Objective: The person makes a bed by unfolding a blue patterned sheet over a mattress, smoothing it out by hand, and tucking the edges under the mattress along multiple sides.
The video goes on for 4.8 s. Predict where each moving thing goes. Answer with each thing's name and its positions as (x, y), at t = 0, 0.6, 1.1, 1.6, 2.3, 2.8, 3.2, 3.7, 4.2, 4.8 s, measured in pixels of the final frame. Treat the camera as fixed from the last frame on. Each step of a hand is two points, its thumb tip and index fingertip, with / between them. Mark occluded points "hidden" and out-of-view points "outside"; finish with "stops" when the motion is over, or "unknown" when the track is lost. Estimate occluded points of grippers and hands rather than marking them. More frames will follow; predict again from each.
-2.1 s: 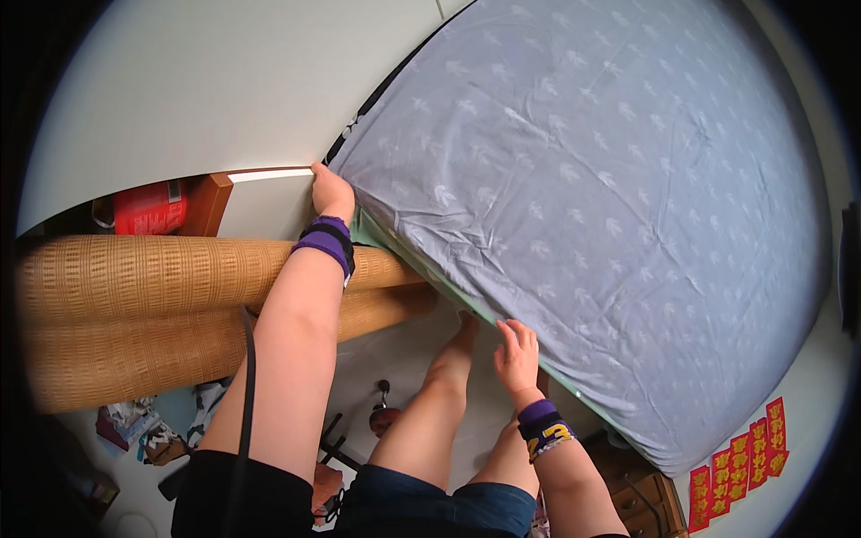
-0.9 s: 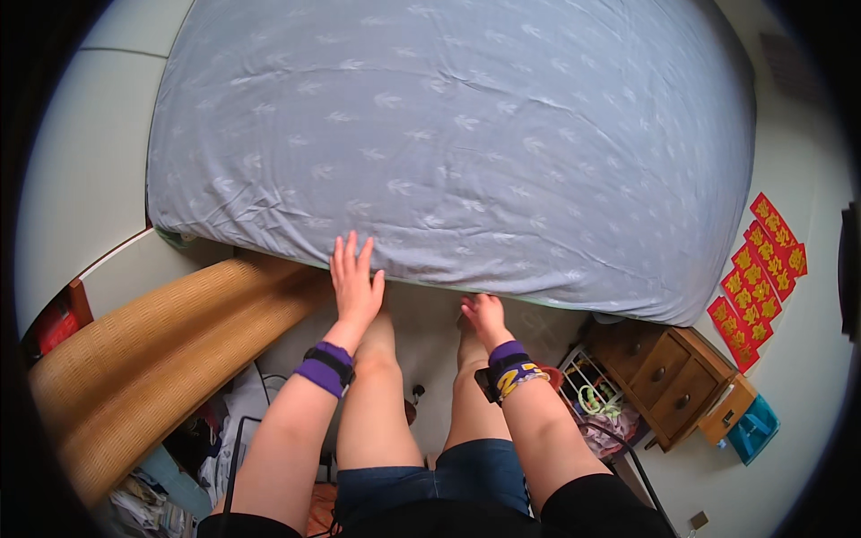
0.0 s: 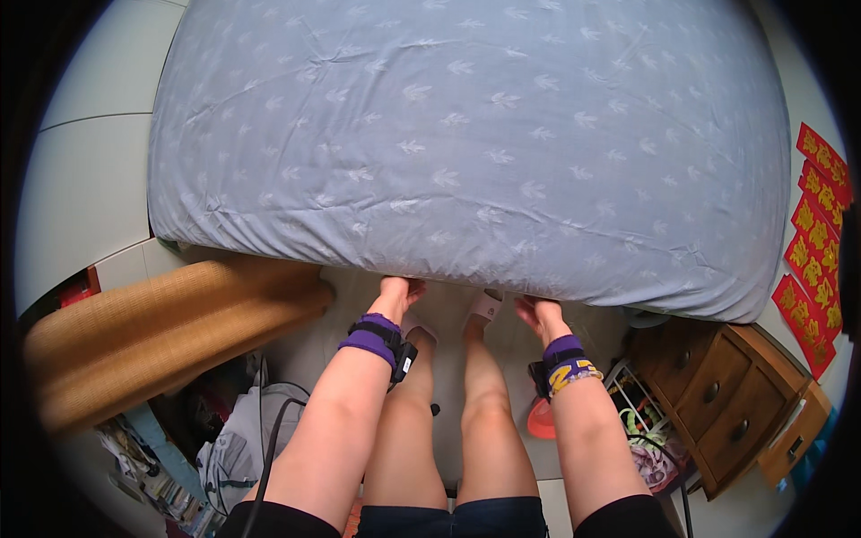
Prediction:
blue patterned bed sheet: (464, 155) (430, 152) (439, 134) (434, 136) (421, 131) (351, 132) (295, 133) (287, 138) (267, 141) (305, 131)
left hand: (405, 269)/(413, 273) (331, 257)/(296, 246) (315, 248)/(338, 236) (312, 240)/(350, 240) (265, 232)/(287, 221) (212, 244)/(223, 248) (186, 225)/(196, 238) (171, 222)/(186, 222) (156, 227)/(176, 220) (186, 220)/(188, 240)
right hand: (525, 290)/(519, 292) (520, 288)/(537, 237) (571, 269)/(539, 256) (575, 253)/(545, 252) (569, 255)/(539, 246) (434, 253)/(415, 255) (325, 235)/(323, 244) (281, 233)/(283, 247) (267, 236)/(268, 237) (274, 258)/(285, 270)

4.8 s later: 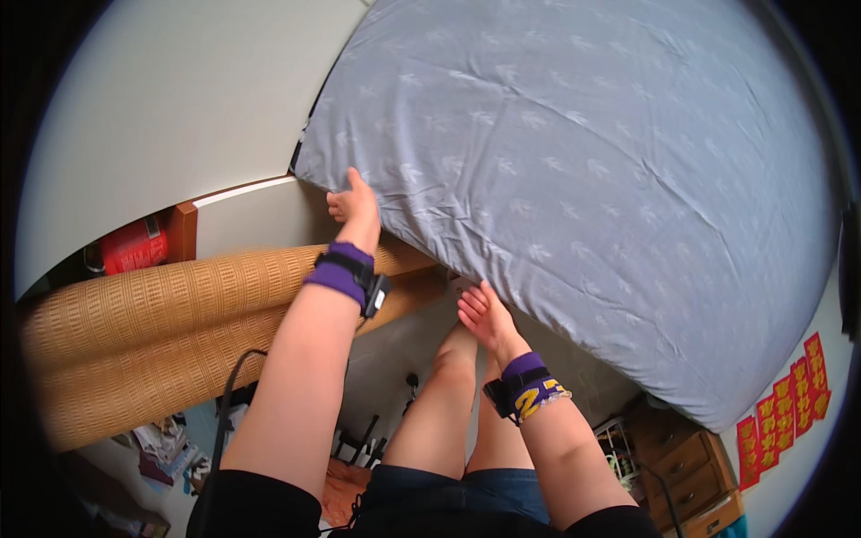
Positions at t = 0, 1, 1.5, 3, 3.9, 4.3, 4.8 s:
blue patterned bed sheet: (572, 182) (702, 301) (723, 313) (720, 319) (725, 327) (738, 337) (755, 365)
left hand: (346, 168)/(325, 187) (618, 357)/(646, 323) (645, 371)/(663, 360) (647, 372)/(649, 367) (657, 375)/(656, 376) (686, 411)/(679, 414) (718, 432)/(719, 432)
right hand: (478, 282)/(467, 288) (666, 356)/(688, 347) (675, 407)/(676, 404) (685, 407)/(683, 396) (691, 405)/(689, 392) (692, 409)/(693, 396) (692, 414)/(692, 400)

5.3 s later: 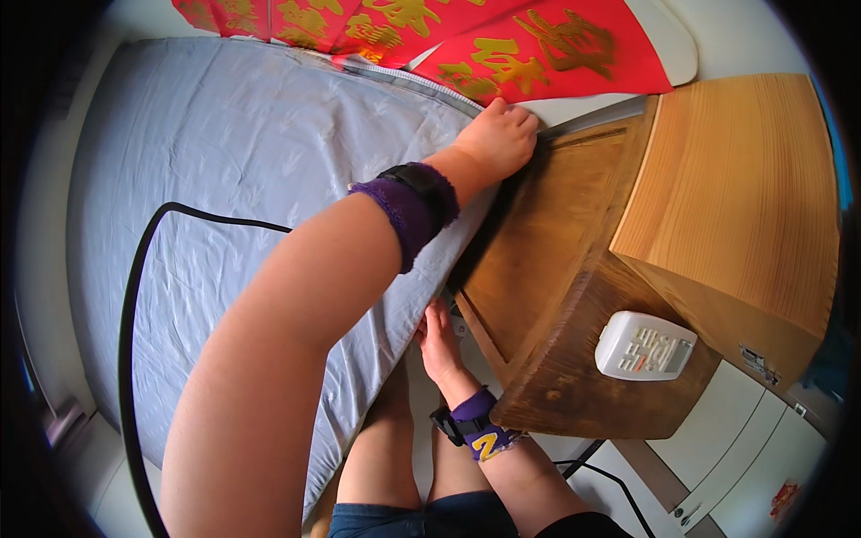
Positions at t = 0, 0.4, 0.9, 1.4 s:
blue patterned bed sheet: (256, 195) (259, 203) (267, 169) (252, 211)
left hand: (519, 145)/(514, 144) (518, 147)/(519, 140) (509, 184)/(512, 180) (468, 234)/(469, 212)

